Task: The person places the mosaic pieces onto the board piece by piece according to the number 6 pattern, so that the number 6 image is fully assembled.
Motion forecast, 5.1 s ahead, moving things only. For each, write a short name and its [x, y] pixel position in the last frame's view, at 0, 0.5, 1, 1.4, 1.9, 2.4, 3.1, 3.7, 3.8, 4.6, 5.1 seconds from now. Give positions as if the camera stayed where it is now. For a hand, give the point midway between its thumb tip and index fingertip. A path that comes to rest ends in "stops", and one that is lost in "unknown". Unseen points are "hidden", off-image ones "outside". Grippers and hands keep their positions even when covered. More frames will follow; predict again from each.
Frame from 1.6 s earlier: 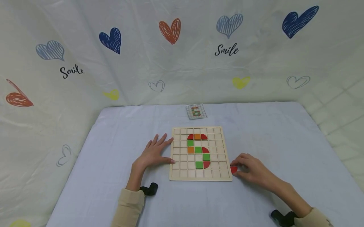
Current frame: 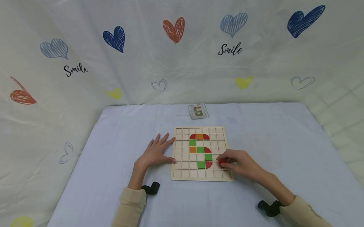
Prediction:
red quarter-circle mosaic piece: [222, 162] [209, 162] [200, 162] [194, 161] [192, 163] stops
right hand: [224, 165] [211, 163] [202, 162] [197, 162] [196, 164] [197, 165] [213, 162] [234, 167] [237, 167] [253, 174] [258, 179]

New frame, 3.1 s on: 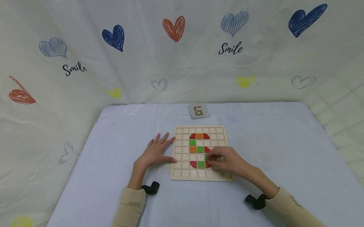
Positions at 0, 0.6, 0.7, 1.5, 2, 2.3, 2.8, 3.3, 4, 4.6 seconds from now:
green square mosaic piece: [255, 176] [255, 176] [255, 176] [255, 176] [255, 177] [255, 175] [250, 173] [236, 163] [216, 155] [204, 154]
right hand: [213, 162] [234, 167] [237, 167] [253, 174] [259, 179] [256, 179] [251, 176] [241, 164] [221, 157] [210, 156]

